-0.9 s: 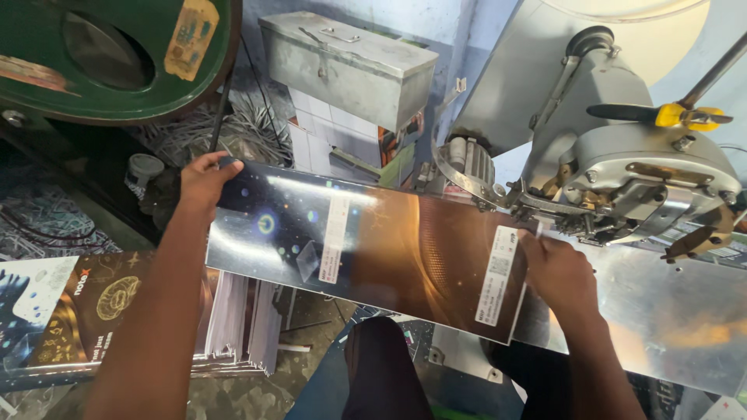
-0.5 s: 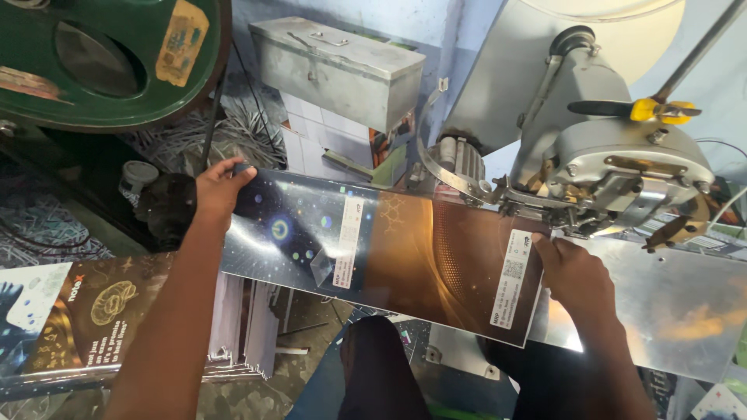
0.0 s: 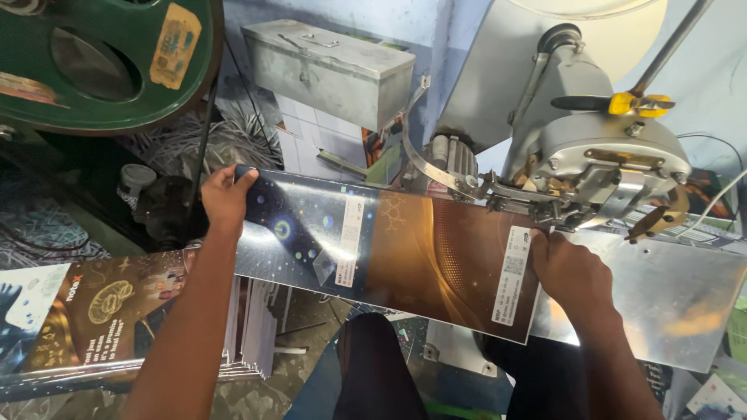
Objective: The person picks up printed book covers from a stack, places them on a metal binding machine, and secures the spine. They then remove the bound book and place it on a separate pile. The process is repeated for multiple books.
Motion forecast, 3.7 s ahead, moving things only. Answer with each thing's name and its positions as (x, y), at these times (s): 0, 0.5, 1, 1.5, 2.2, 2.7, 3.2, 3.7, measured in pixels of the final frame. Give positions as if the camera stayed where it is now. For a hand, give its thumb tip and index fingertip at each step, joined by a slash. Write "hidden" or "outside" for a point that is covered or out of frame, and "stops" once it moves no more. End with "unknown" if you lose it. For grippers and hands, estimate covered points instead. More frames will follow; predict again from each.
book with glossy blue and brown printed cover: (386, 251) (384, 255) (387, 257) (407, 260) (420, 262) (424, 263) (426, 264) (434, 265)
left hand: (254, 175)/(244, 167) (244, 181)/(236, 168) (244, 180)/(241, 172) (267, 183)/(264, 182) (279, 187)/(281, 187) (279, 187)/(285, 187) (279, 189)/(283, 190) (288, 191)/(292, 190)
right hand: (537, 235)/(550, 256) (535, 236)/(549, 256) (540, 237)/(546, 255) (566, 241)/(578, 261) (586, 250)/(592, 224) (590, 252)/(594, 225) (596, 254)/(599, 229) (602, 256)/(608, 232)

